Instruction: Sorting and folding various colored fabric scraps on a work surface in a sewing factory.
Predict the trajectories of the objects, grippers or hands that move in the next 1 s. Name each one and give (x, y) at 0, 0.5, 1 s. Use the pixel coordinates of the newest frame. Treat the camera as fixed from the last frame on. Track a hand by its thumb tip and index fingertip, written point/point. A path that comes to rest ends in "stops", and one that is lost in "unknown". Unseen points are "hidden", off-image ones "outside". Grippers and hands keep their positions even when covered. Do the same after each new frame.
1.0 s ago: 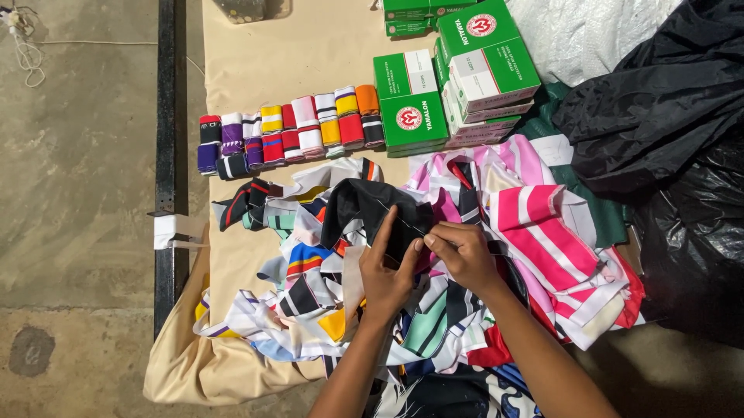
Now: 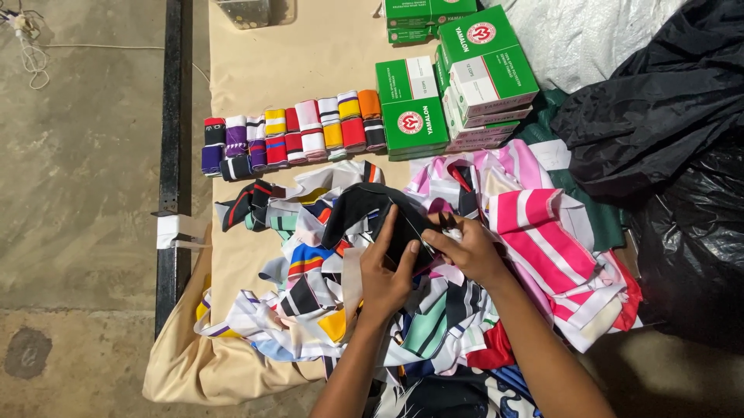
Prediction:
black fabric strip: (378, 209) (393, 212) (384, 212)
left hand: (415, 241)/(393, 203) (392, 257)/(403, 249) outside
right hand: (428, 236)/(423, 226) (441, 227)/(442, 216) (430, 237)/(426, 233)

